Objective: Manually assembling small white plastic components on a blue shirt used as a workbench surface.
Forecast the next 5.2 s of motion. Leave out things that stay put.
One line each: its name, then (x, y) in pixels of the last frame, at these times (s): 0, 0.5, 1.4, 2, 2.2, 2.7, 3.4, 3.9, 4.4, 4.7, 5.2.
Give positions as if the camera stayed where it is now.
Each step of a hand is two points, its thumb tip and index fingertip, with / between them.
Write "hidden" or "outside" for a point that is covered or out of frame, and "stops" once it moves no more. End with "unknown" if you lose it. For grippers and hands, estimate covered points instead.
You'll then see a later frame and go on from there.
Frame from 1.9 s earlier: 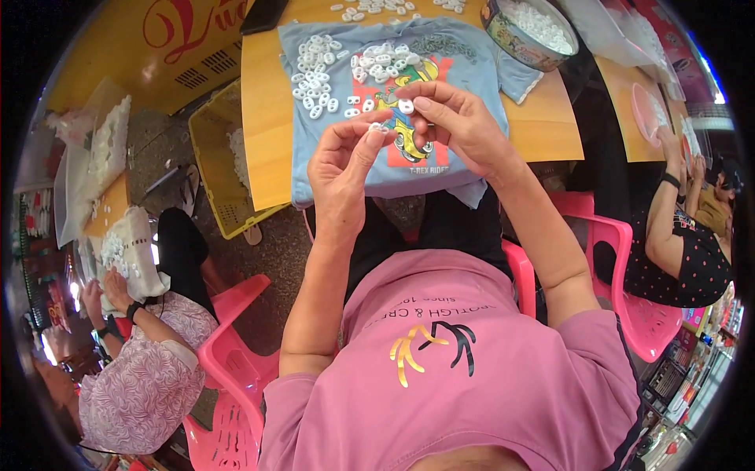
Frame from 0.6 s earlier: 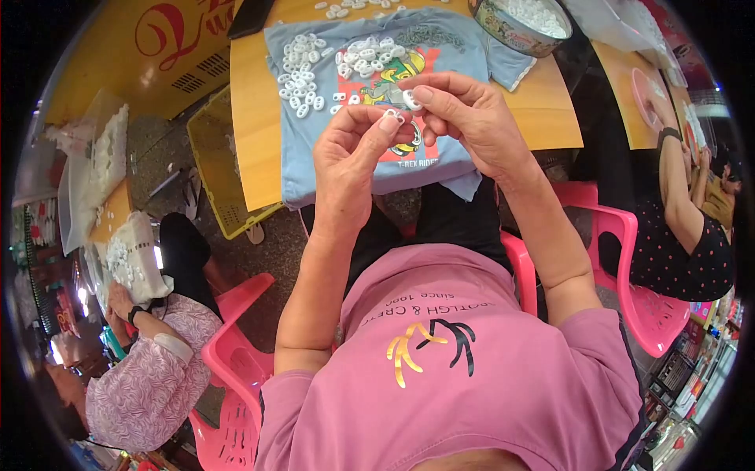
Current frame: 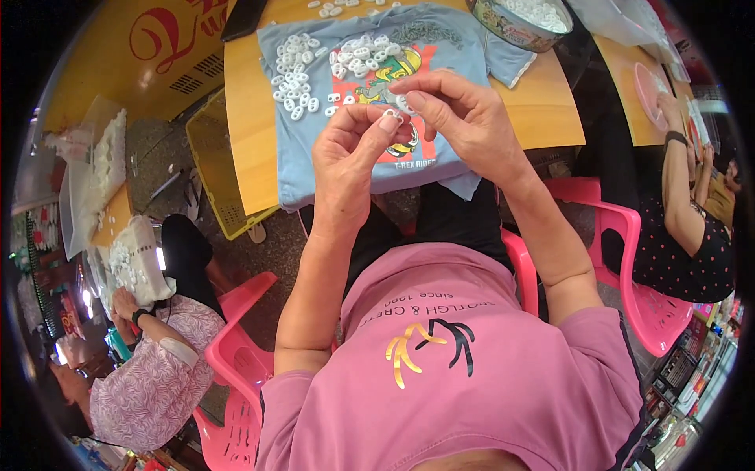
small white two-hole plastic insert: (394, 117) (390, 111) (390, 138) (388, 133) (379, 122) (192, 174) hidden hidden hidden hidden hidden
white oval plastic shell: (405, 104) (394, 106) (390, 137) (388, 132) (379, 122) (192, 174) hidden hidden hidden hidden hidden
left hand: (390, 116)/(392, 115) (391, 119)/(390, 120) (391, 140)/(412, 112) (404, 139)/(421, 122) (384, 126)/(408, 111) (206, 167)/(197, 153) (256, 160)/(232, 142) (314, 131)/(311, 116) (328, 136)/(327, 123) stops
right hand: (416, 99)/(397, 93) (408, 107)/(396, 95) (403, 131)/(395, 74) (400, 130)/(401, 69) (394, 121)/(389, 73) (393, 105)/(383, 94) (316, 88)/(321, 80) (342, 94)/(342, 86) (382, 80)/(378, 76) (424, 73)/(418, 67) (421, 73)/(417, 71)

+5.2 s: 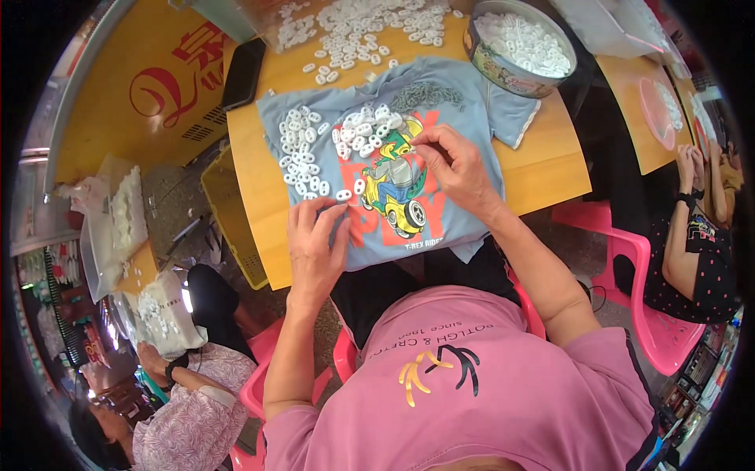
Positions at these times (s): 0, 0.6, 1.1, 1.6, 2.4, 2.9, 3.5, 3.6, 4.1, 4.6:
left hand: (344, 220)/(341, 206) (355, 183)/(362, 162) (343, 167)/(342, 157) (356, 173)/(353, 167) (334, 188)/(335, 176) (330, 168)/(326, 161) (324, 159)/(321, 153) (326, 153)/(321, 148) (371, 162)/(368, 149) (328, 177)/(327, 165)

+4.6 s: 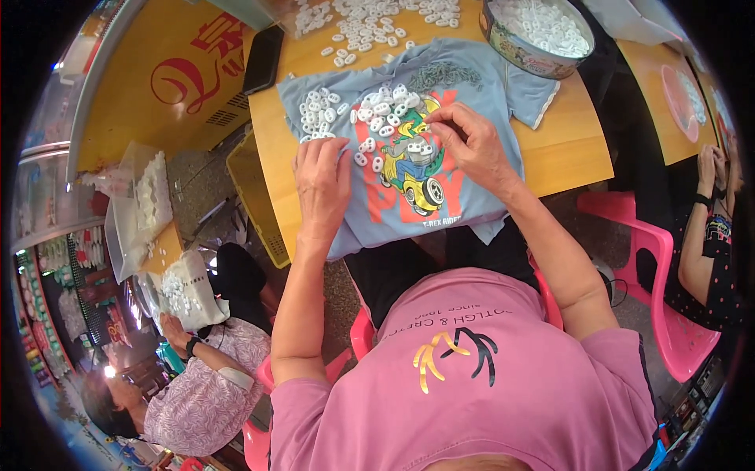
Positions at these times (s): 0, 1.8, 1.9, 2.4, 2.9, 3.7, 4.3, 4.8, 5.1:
left hand: (349, 155)/(347, 144) (373, 143)/(372, 132) (380, 134)/(378, 124) (379, 118)/(371, 119) (389, 143)/(387, 130) (357, 126)/(352, 119) (350, 133)/(345, 127) (351, 134)/(354, 124) (392, 141)/(384, 125)

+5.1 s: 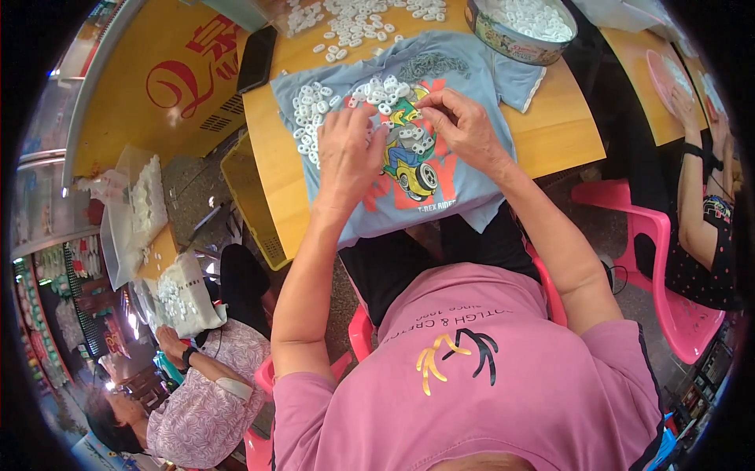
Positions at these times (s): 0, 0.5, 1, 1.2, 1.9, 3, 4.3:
left hand: (384, 131)/(375, 115) (373, 137)/(373, 124) (384, 133)/(381, 123) (373, 123)/(368, 114) (355, 109)/(350, 100) (350, 102)/(343, 99) (373, 103)/(367, 103)

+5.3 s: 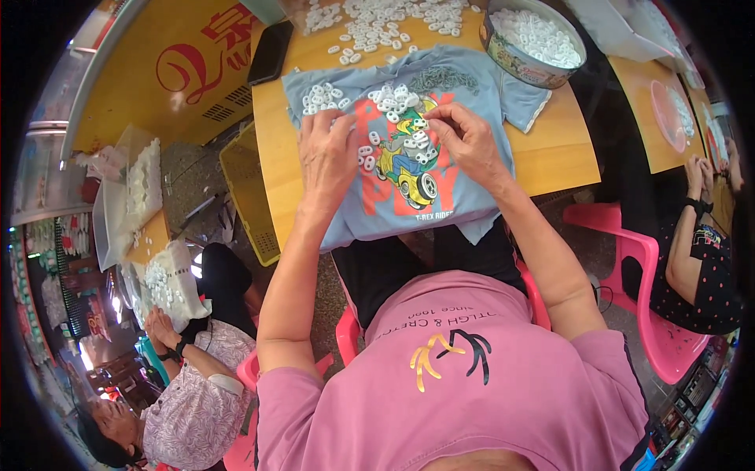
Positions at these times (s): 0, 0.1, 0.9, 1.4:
left hand: (356, 132)/(356, 117) (363, 126)/(365, 111) (376, 122)/(387, 108) (375, 107)/(378, 101)

